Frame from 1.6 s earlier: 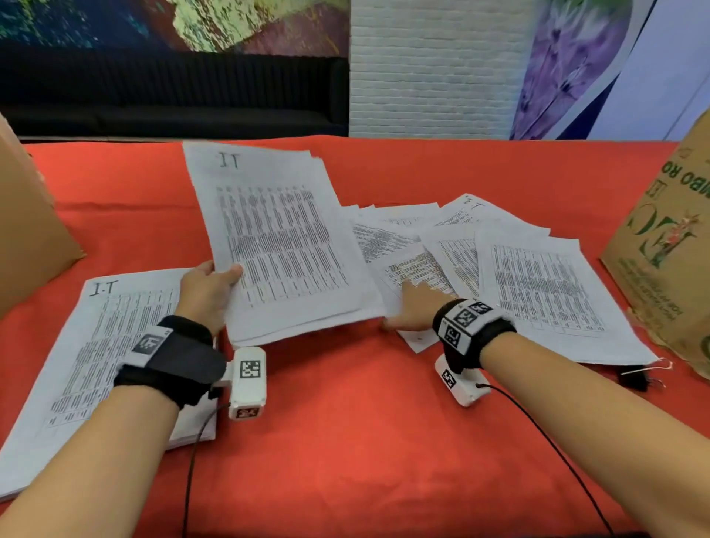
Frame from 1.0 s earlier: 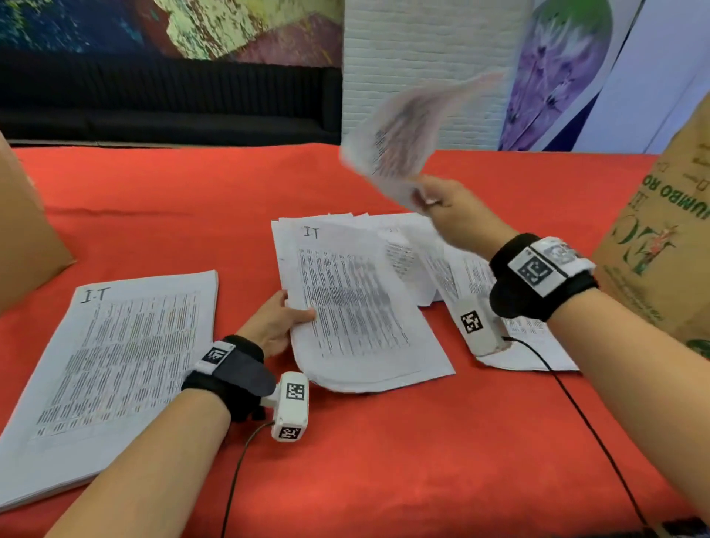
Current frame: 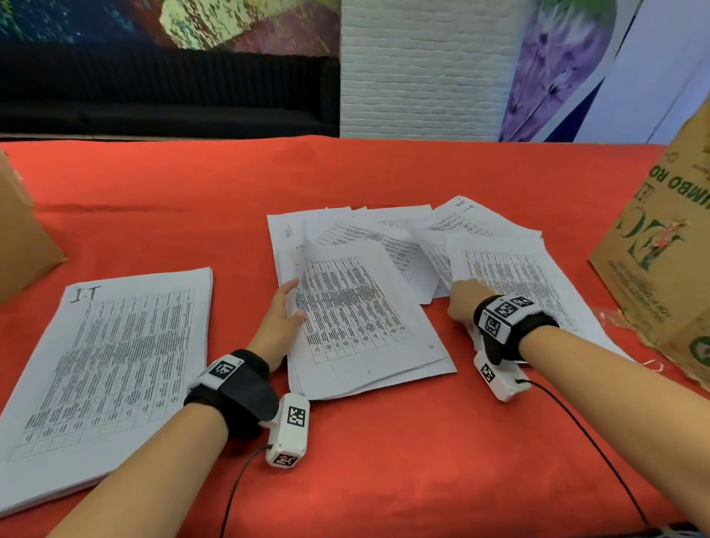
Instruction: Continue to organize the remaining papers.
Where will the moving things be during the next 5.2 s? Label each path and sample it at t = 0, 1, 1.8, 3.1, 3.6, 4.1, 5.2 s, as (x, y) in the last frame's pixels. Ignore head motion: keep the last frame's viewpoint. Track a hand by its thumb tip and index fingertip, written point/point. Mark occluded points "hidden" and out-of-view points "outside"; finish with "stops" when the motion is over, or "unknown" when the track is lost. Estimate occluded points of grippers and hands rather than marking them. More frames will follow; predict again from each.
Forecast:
bundle of printed sheets marked I.T: (361, 327) (337, 321) (285, 248) (331, 306) (336, 306) (347, 303) (350, 314)
loose printed sheet: (516, 283) (396, 295) (278, 244) hidden hidden hidden hidden
loose printed sheets marked I.T: (472, 224) (472, 224) (472, 224) (456, 246) (446, 231) (477, 215) (420, 190)
left hand: (306, 310)/(296, 278) (308, 319)/(295, 287) (259, 285)/(262, 267) (295, 292)/(246, 270) (311, 319)/(302, 287) (324, 296)/(309, 270) (262, 308)/(258, 301)
right hand: (454, 304)/(460, 299) (444, 284)/(441, 278) (404, 286)/(411, 287) (487, 268)/(493, 271) (439, 283)/(459, 256) (496, 259)/(489, 265) (462, 197)/(450, 205)

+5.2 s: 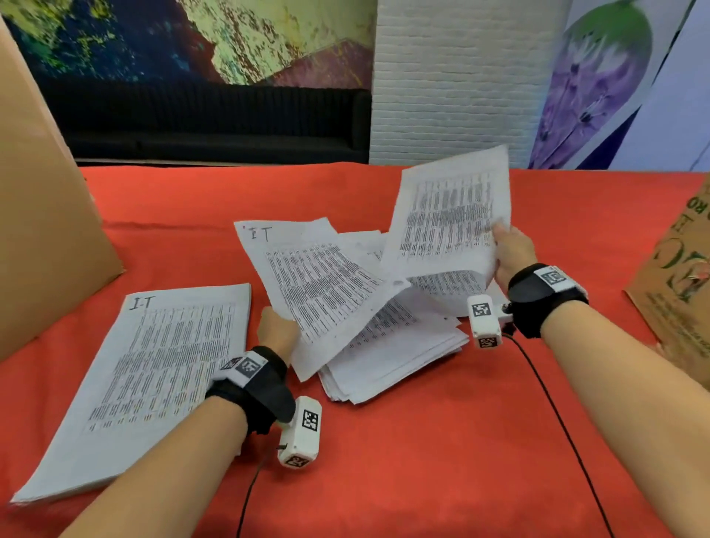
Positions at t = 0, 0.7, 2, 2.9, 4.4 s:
bundle of printed sheets marked I.T: (377, 333) (361, 320) (381, 255) (396, 261) (375, 351)
loose printed sheets marked I.T: (449, 216) (361, 306) hidden hidden hidden
left hand: (295, 323)/(291, 316) (311, 318)/(296, 322) (306, 206)/(309, 189) (342, 224)/(335, 226) (318, 324)/(317, 324)
right hand: (491, 224)/(478, 231) (403, 297)/(419, 292) (440, 180)/(448, 165) (406, 136)/(391, 119) (454, 271)/(451, 286)

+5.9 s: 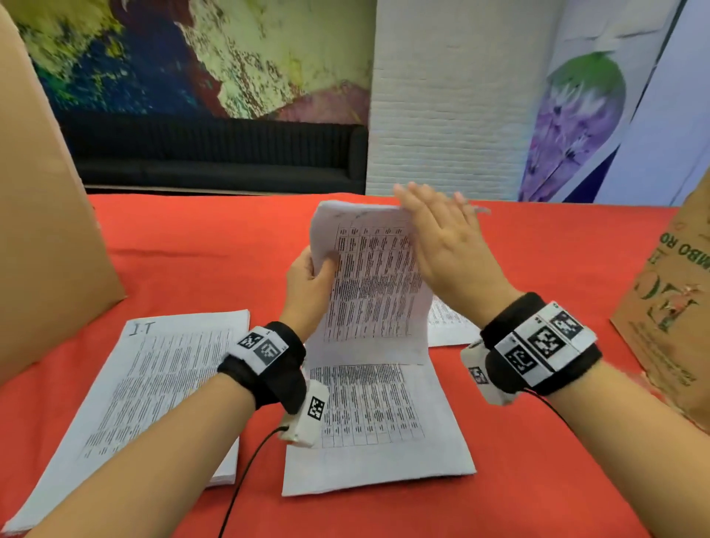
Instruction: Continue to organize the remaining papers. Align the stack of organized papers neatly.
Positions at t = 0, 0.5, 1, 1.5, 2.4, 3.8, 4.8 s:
bundle of printed sheets marked I.T: (372, 288) (376, 267) (369, 387) (353, 243) (326, 272) hidden hidden
small batch of printed sheets: (448, 322) (448, 322) (448, 322) (448, 322) (448, 322) (384, 298) (347, 284)
left hand: (339, 247)/(342, 255) (311, 230)/(313, 228) (314, 359)/(288, 346) (287, 263)/(292, 243) (257, 284)/(251, 294) (335, 294)/(312, 302) (313, 308)/(320, 289)
right hand: (423, 235)/(401, 188) (427, 238)/(470, 207) (391, 385)/(421, 368) (404, 285)/(403, 259) (343, 312)/(345, 296) (465, 312)/(494, 310) (386, 295)/(427, 288)

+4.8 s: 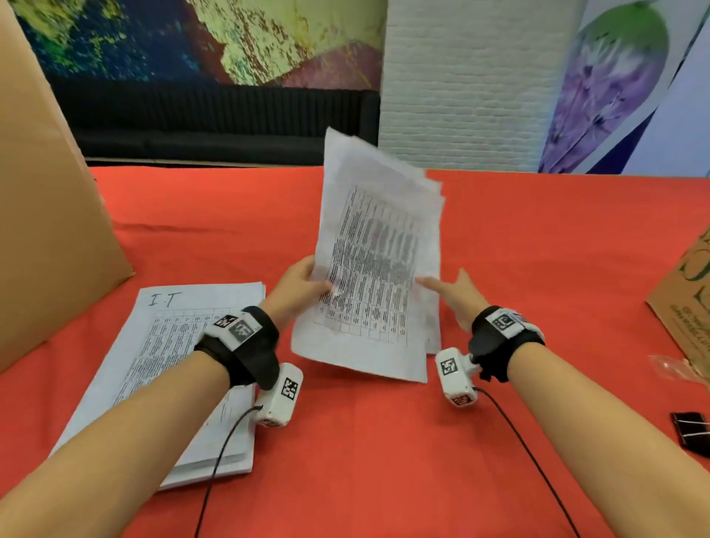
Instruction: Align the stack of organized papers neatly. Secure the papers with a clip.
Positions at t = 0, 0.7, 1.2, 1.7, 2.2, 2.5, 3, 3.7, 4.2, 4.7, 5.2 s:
black binder clip: (692, 433) (692, 433) (692, 433) (692, 433) (692, 433) (692, 433) (692, 433) (692, 433) (692, 433) (678, 429) (380, 319)
thick stack of printed papers: (172, 361) (172, 361) (172, 361) (172, 361) (213, 352) (319, 236) (390, 273) (411, 223) (418, 337) (390, 383) (386, 388)
small batch of printed sheets: (372, 264) (343, 283) (332, 275) (146, 364) hidden hidden hidden hidden hidden hidden hidden
left hand: (330, 288)/(337, 268) (283, 231)/(288, 228) (277, 256)/(279, 270) (125, 325)/(133, 331) (137, 339)/(141, 329) (220, 255)/(222, 237) (320, 223)/(316, 207) (338, 184)/(311, 174) (382, 281)/(377, 274) (360, 344)/(353, 345) (357, 334)/(335, 329)
right hand: (408, 275)/(450, 267) (393, 232)/(394, 215) (352, 295)/(357, 277) (239, 356)/(238, 356) (254, 370)/(269, 368) (343, 231)/(349, 219) (437, 245)/(432, 228) (463, 208)/(463, 196) (494, 283)/(492, 300) (702, 432)/outside (404, 311)/(404, 312)

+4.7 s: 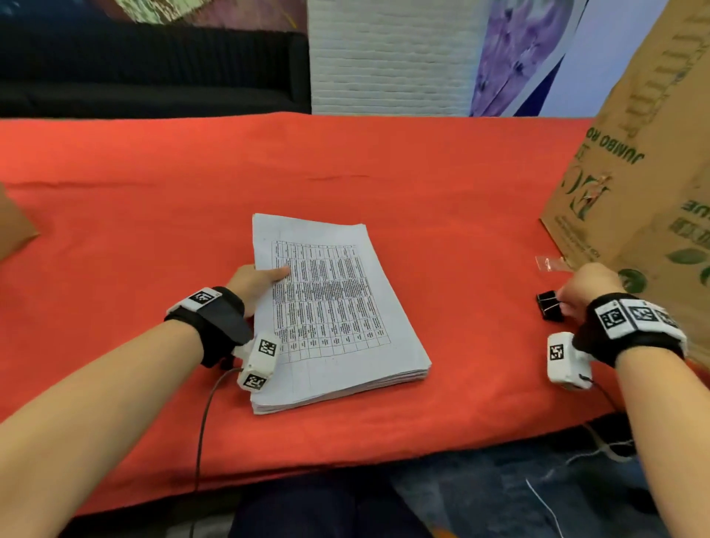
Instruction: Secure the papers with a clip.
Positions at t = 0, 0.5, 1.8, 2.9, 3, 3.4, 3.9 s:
black binder clip: (550, 305) (308, 243) (326, 259) (329, 159) (325, 160) (314, 162) (324, 232)
thick stack of printed papers: (327, 305) (320, 307) (315, 305) (320, 270) (320, 270) (319, 271) (337, 298)
left hand: (293, 269)/(288, 273) (290, 261)/(270, 262) (288, 246)/(276, 243) (280, 198)/(279, 179) (280, 197)/(279, 177) (273, 187)/(268, 169) (299, 242)/(285, 249)
right hand: (564, 303)/(572, 304) (330, 233)/(329, 233) (339, 235)/(337, 252) (333, 104)/(347, 128) (323, 103)/(339, 127) (333, 139)/(351, 125) (370, 240)/(371, 256)

